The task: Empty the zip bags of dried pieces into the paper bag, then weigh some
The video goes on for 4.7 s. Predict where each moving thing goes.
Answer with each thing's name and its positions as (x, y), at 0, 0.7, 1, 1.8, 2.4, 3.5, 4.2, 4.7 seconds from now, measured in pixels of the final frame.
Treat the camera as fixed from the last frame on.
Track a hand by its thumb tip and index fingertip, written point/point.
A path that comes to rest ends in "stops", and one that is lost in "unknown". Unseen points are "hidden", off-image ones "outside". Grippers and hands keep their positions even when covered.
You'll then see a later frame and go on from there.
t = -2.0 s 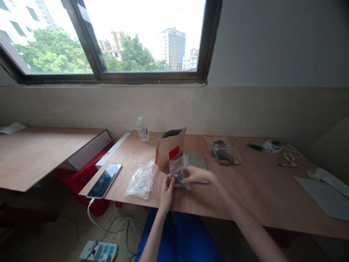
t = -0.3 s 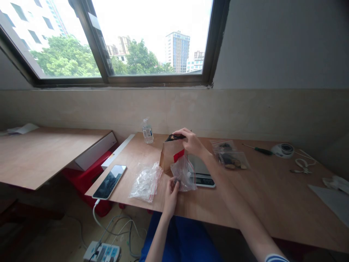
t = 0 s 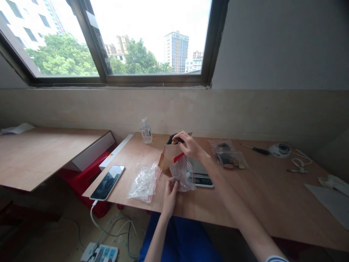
clear zip bag with red seal: (182, 174) (182, 174) (186, 178) (183, 175) (186, 176) hidden (148, 182) (148, 182)
clear zip bag with small label: (232, 160) (232, 160) (232, 160) (232, 160) (232, 160) (232, 160) (232, 161) (221, 172)
thin dark dried piece: hidden hidden (179, 181) (190, 137) hidden hidden hidden hidden
right hand: (179, 142)/(173, 140) (188, 170)/(186, 172) (179, 178)/(176, 177) (193, 138)/(193, 138) (192, 159)/(192, 158) (204, 169)/(199, 170) (242, 162)/(245, 162) (223, 168)/(220, 168)

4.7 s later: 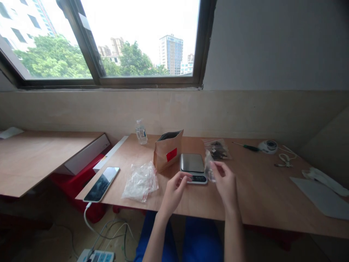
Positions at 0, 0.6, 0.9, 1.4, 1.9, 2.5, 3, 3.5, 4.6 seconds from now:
clear zip bag with small label: (209, 167) (189, 175) (173, 172) (178, 171) (177, 172) (189, 168) (178, 166) (171, 166) (171, 161)
bunch of brown and tan dried pieces: hidden (181, 186) hidden hidden hidden (189, 170) (179, 170) (174, 169) (182, 161)
left hand: (184, 177)/(189, 176) (179, 176)/(179, 177) (181, 177)/(181, 182) (182, 177)/(182, 184) (181, 178)/(183, 184) (175, 179)/(176, 190) unknown
right hand: (212, 164)/(211, 164) (199, 177)/(201, 170) (183, 179)/(179, 179) (187, 181)/(182, 184) (184, 179)/(182, 184) (202, 158)/(202, 161) (190, 154)/(189, 154) (169, 172)/(169, 162) (176, 164)/(176, 166)

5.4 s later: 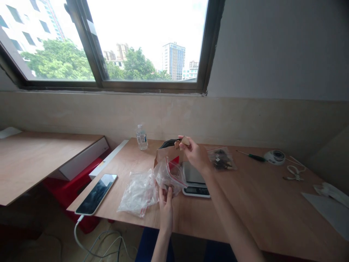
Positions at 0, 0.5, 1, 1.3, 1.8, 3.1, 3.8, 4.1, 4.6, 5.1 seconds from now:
clear zip bag with small label: (170, 175) (170, 177) (170, 176) (170, 175) (172, 179) (162, 179) (174, 180) (181, 183) (147, 192) (140, 191)
bunch of brown and tan dried pieces: (178, 143) (167, 145) hidden hidden hidden hidden hidden hidden hidden hidden
small dried piece: hidden hidden hidden hidden (176, 178) (171, 142) hidden hidden hidden hidden
right hand: (180, 144)/(178, 139) (170, 143)/(166, 142) (181, 155)/(174, 155) (172, 178)/(171, 183) (168, 186)/(167, 180) (173, 143)/(171, 141) (176, 162)/(176, 165) (189, 159)/(186, 163) (203, 163)/(198, 165) (220, 166)/(221, 163)

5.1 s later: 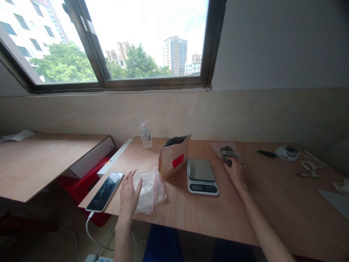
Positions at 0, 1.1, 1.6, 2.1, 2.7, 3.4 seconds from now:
clear zip bag with white sticker: (229, 156) (188, 195) (185, 189) (187, 191) (198, 176) (183, 186)
left hand: (142, 179)/(138, 171) (189, 190)/(187, 190) (189, 186)/(191, 190) (190, 186)/(192, 190) (181, 184)/(188, 177) (173, 183)/(174, 177)
right hand: (226, 163)/(227, 159) (202, 185)/(203, 181) (192, 188)/(187, 191) (193, 187)/(187, 190) (211, 161)/(206, 164) (182, 188)/(179, 173)

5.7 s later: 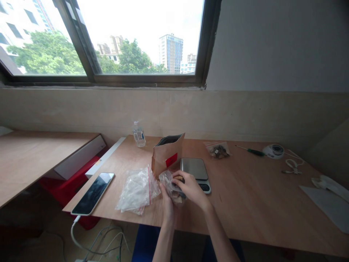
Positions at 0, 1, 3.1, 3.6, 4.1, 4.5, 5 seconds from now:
clear zip bag with white sticker: (172, 188) (170, 188) hidden (169, 188) (167, 187) (168, 183) (169, 176)
reddish-brown dried pieces: (177, 182) (167, 140) hidden hidden hidden hidden hidden
dark dried slices: hidden (172, 184) (181, 189) (179, 131) hidden hidden hidden
pale dried pieces: hidden (173, 200) hidden (171, 200) (168, 195) (173, 190) (172, 185)
right hand: (173, 180)/(170, 180) (170, 133)/(165, 133) (184, 193)/(177, 188) (179, 134)/(184, 130) (179, 139)/(174, 135) (185, 157)/(180, 159) (174, 187)/(169, 178)

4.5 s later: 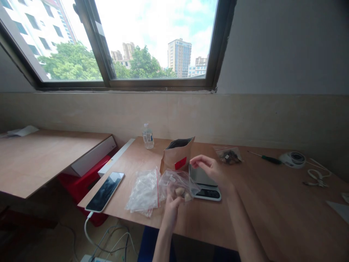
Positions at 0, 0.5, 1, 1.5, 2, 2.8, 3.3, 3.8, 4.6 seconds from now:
clear zip bag with white sticker: (177, 186) (178, 179) (182, 177) (182, 178) (180, 178) (182, 180) (195, 183) (185, 201) (148, 189)
pale dried pieces: (182, 194) (182, 189) (178, 186) (185, 183) (197, 150) hidden hidden hidden hidden
left hand: (183, 198)/(176, 179) (178, 189)/(175, 183) (176, 192)/(175, 177) (178, 190)/(177, 179) (175, 188)/(175, 179) (174, 188)/(176, 180) (184, 198)/(187, 187) (173, 185)/(178, 187) (146, 173)/(135, 165)
right hand: (196, 161)/(190, 163) (184, 191)/(178, 182) (182, 188)/(178, 176) (188, 177)/(189, 176) (200, 151)/(201, 148) (193, 146)/(188, 143) (203, 164)/(199, 167) (192, 176)/(187, 181) (233, 155)/(233, 151)

